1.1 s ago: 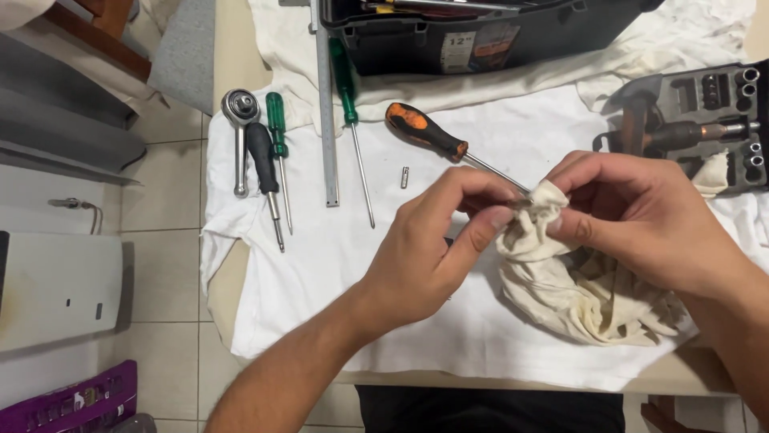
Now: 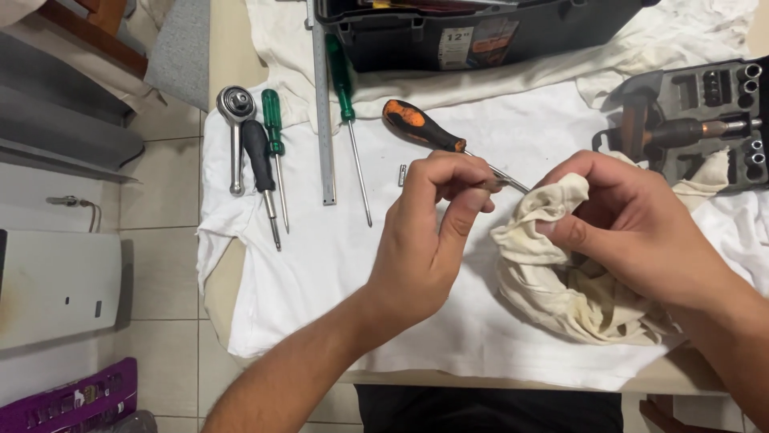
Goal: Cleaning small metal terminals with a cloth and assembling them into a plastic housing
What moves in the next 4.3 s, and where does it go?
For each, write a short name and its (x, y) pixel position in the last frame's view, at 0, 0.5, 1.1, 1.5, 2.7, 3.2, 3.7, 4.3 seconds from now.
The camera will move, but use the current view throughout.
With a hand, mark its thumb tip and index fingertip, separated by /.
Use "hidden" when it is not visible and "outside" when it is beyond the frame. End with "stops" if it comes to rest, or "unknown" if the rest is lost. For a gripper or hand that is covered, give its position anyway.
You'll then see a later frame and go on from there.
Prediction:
cream cleaning cloth: (562, 274) (590, 270) (573, 288) (574, 284) (576, 280) (574, 278) (576, 279) (578, 267)
silver metal screwdriver bit: (497, 183) (576, 288) (553, 226) (538, 214) (527, 222) (531, 232) (540, 241) (510, 198)
left hand: (473, 193)/(478, 182) (542, 259)/(555, 272) (531, 222)/(533, 210) (512, 224)/(517, 203) (528, 230)/(518, 221) (528, 242)/(531, 227) (534, 251)/(528, 236) (502, 208)/(494, 202)
right hand: (538, 228)/(545, 208) (564, 188)/(566, 178) (552, 210)/(541, 185) (529, 246)/(525, 220) (542, 230)/(546, 208) (556, 228)/(554, 218) (550, 247)/(546, 225) (545, 208)/(555, 122)

